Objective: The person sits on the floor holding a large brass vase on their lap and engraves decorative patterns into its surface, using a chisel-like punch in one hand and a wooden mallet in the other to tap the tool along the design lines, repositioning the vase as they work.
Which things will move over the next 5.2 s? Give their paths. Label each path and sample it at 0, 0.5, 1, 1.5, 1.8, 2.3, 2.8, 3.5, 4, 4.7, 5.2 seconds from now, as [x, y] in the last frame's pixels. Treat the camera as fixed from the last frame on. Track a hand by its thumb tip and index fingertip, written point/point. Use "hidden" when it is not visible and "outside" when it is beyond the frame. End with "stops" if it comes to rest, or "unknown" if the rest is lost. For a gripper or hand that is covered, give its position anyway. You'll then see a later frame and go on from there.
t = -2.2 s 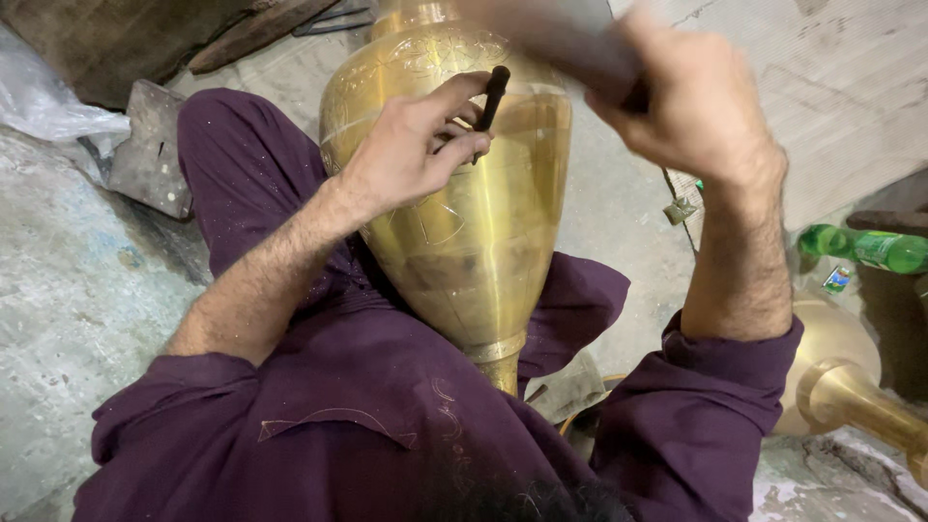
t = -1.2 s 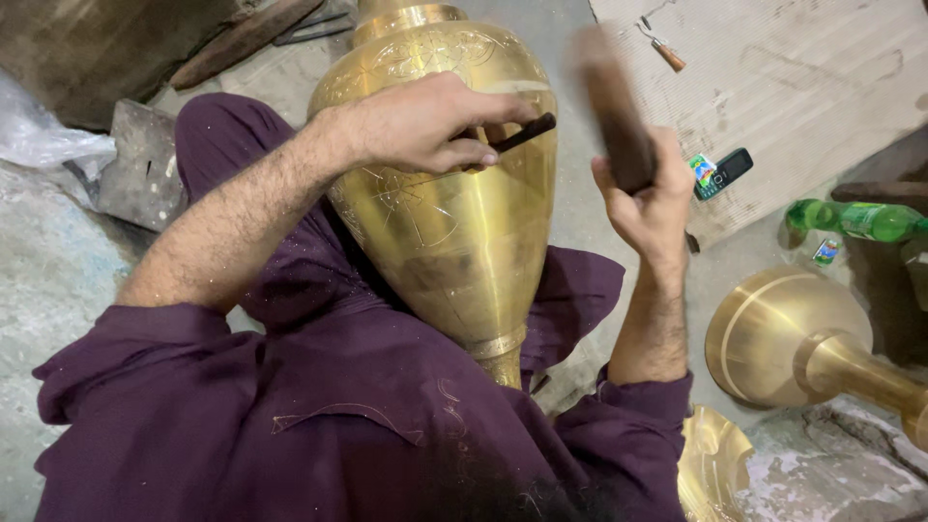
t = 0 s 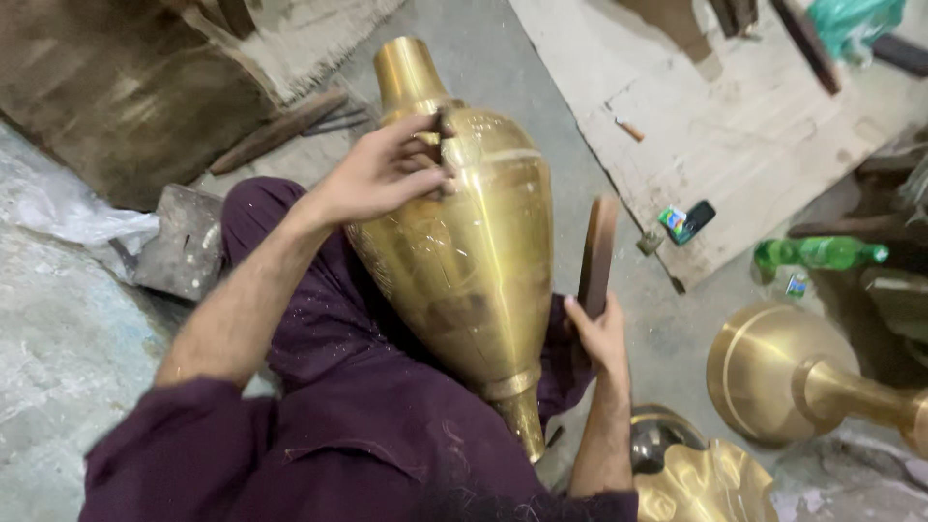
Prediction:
dark metal chisel: [441, 142] [263, 233] [466, 194] [526, 197] [526, 203] [530, 214] [534, 219] [482, 140] [294, 210] [276, 179] [278, 200]
wooden bar mallet: [596, 268] [590, 296] [630, 290] [579, 257] [650, 216] [671, 241] [622, 271] [607, 273] [578, 305] [572, 281] [570, 288]
left hand: [437, 176]/[447, 120] [284, 237]/[264, 208] [458, 219]/[474, 174] [508, 215]/[536, 183] [507, 216]/[541, 189] [508, 228]/[546, 205] [510, 233]/[548, 214] [472, 169]/[494, 124] [308, 219]/[301, 197] [278, 189]/[275, 179] [284, 196]/[285, 192]
right hand: [567, 300]/[581, 296] [563, 315]/[573, 307] [581, 330]/[609, 314] [573, 300]/[604, 268] [598, 262]/[633, 233] [598, 267]/[634, 240] [595, 289]/[624, 275] [570, 303]/[594, 290] [557, 307]/[564, 304] [539, 298]/[570, 290] [543, 294]/[560, 285]

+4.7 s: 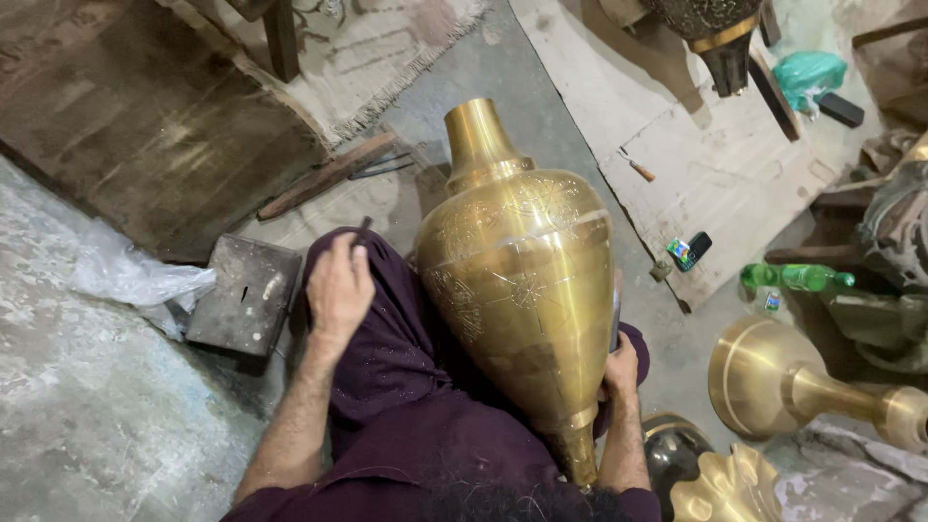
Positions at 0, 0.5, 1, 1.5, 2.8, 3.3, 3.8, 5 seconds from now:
large engraved brass vase: [519, 287] [521, 289] [542, 293] stops
dark metal chisel: [358, 238] [378, 264] [488, 262] [557, 287] [561, 287] [573, 281] [576, 265] [603, 259]
wooden bar mallet: [615, 319] [616, 326] [616, 330] [661, 271] [596, 287] [610, 265] hidden [657, 220]
left hand: [362, 249]/[355, 237] [385, 261]/[383, 256] [503, 276]/[497, 256] [571, 291]/[558, 279] [575, 295]/[562, 281] [575, 287]/[572, 272] [586, 280]/[581, 252] [596, 276]/[610, 235]
right hand: [588, 336]/[610, 325] [594, 333]/[604, 322] [597, 349]/[603, 344] [649, 320]/[662, 291] [680, 258]/[666, 249] [679, 244]/[672, 233] unknown

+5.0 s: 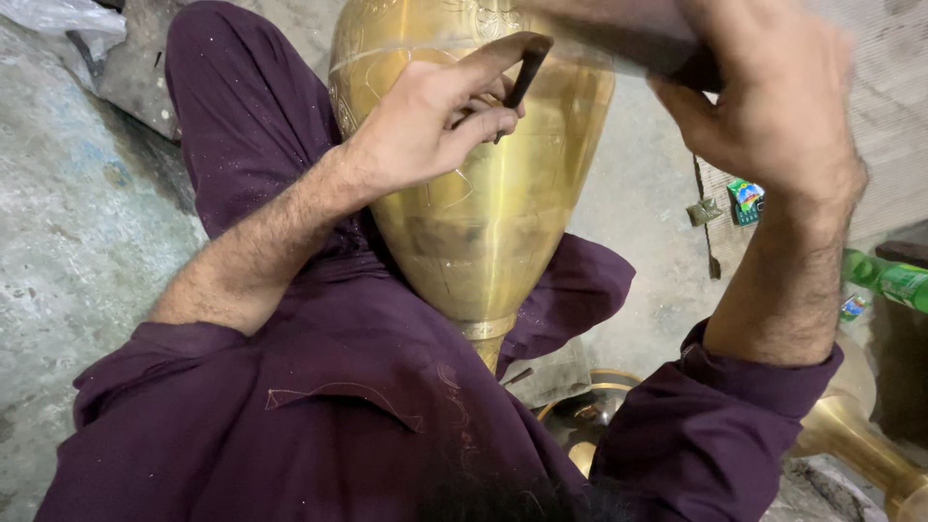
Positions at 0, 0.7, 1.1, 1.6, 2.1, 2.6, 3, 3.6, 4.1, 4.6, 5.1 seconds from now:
dark metal chisel: [519, 86] [517, 89] [519, 86] [520, 93] [518, 106] [524, 110] [522, 119] [526, 124] [521, 132] [527, 134] [533, 140]
wooden bar mallet: [631, 32] [716, 57] [718, 48] [693, 44] [615, 57] [647, 72] [640, 84] [698, 95] [628, 112] [691, 132] [760, 129]
left hand: [509, 117]/[532, 35] [507, 117]/[520, 51] [507, 119]/[529, 45] [507, 124]/[531, 53] [507, 133]/[534, 70] [507, 139]/[537, 75] [505, 146]/[539, 83] [508, 153]/[547, 95] [506, 152]/[545, 92] [511, 158]/[554, 96] [515, 167]/[562, 110]
right hand: [664, 77]/[697, 13] [674, 91]/[710, 38] [679, 91]/[700, 34] [662, 89]/[687, 16] [657, 97]/[707, 1] [657, 115]/[683, 49] [660, 125]/[693, 55] [647, 136]/[687, 79] [659, 150]/[706, 91] [652, 161]/[709, 103] [657, 178]/[716, 123]

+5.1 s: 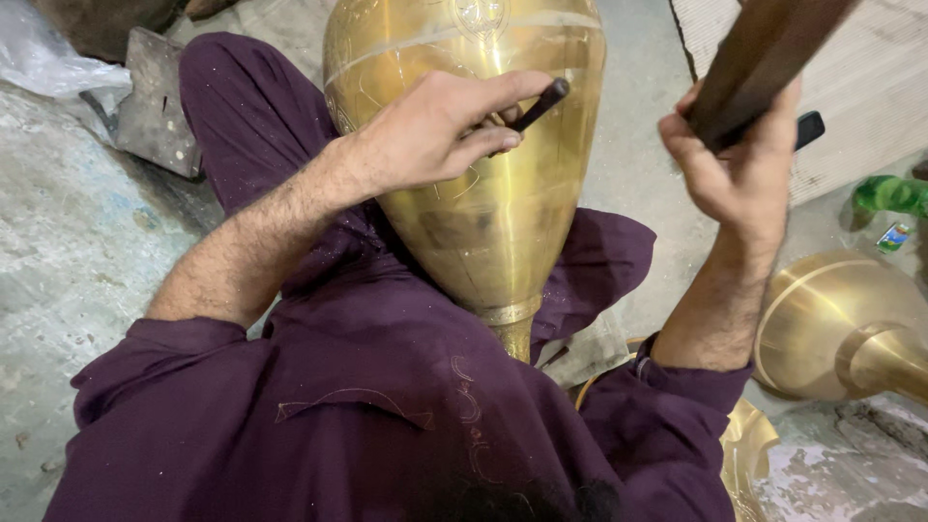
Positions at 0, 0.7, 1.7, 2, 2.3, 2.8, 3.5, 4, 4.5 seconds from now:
dark metal chisel: [532, 113] [539, 131] [542, 186] [537, 217] [521, 239] [519, 252] [389, 156] [416, 193] [418, 211]
wooden bar mallet: [761, 61] [760, 94] [627, 199] [643, 256] [585, 268] [592, 305] [635, 282] [570, 239] [437, 242]
left hand: [518, 143]/[556, 78] [520, 160]/[564, 100] [518, 202]/[576, 171] [513, 226]/[570, 211] [492, 246]/[548, 246] [487, 249]/[537, 263] [401, 185]/[398, 150] [438, 207]/[418, 181] [447, 207]/[443, 189]
right hand: [663, 130]/[715, 63] [655, 151]/[700, 102] [631, 222]/[677, 194] [608, 256]/[653, 235] [578, 274]/[629, 268] [561, 289]/[603, 283] [565, 300]/[592, 294] [591, 290]/[625, 260] [541, 246]/[490, 179]

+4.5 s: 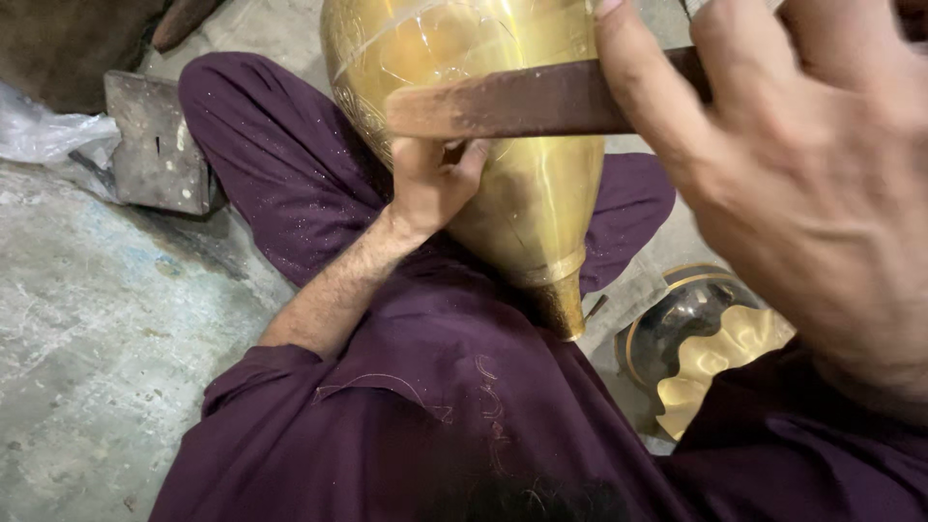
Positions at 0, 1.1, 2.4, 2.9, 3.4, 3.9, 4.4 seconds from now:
dark metal chisel: [455, 145] [427, 124] [416, 141] [414, 141] [408, 149] [399, 152] [405, 172]
wooden bar mallet: [551, 100] [594, 174] [553, 109] [565, 95] [427, 123] [354, 121] [302, 144]
left hand: [484, 134]/[479, 112] [430, 152]/[428, 102] [416, 166]/[412, 122] [419, 165]/[410, 124] [421, 166]/[404, 130] [415, 169]/[401, 141] [416, 167]/[392, 145]
right hand: [691, 57]/outside [595, 234]/[624, 189] [598, 175]/[576, 108] [635, 180]/[596, 107] [552, 141]/[471, 78] [498, 137]/[417, 76] [473, 157]/[400, 96]

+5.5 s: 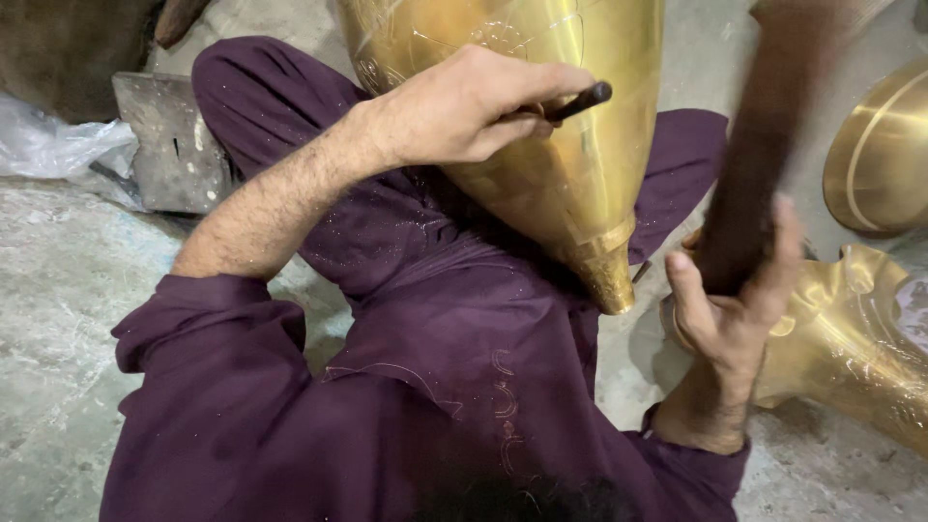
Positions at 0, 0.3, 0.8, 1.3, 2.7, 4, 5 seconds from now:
dark metal chisel: [574, 104] [572, 114] [574, 126] [577, 142] [584, 149] [559, 169] [566, 178]
wooden bar mallet: [761, 145] [748, 143] [754, 148] [720, 149] [680, 179] [607, 176] [727, 250]
left hand: [544, 133]/[590, 84] [543, 137]/[587, 92] [537, 144]/[590, 114] [520, 146]/[592, 132] [542, 150]/[606, 139] [527, 171]/[593, 168] [509, 176]/[588, 178]
right hand: [668, 251]/[770, 196] [680, 233]/[773, 181] [674, 231]/[767, 185] [642, 239]/[719, 212] [624, 250]/[699, 218] [597, 264]/[682, 263] [596, 263]/[689, 268]

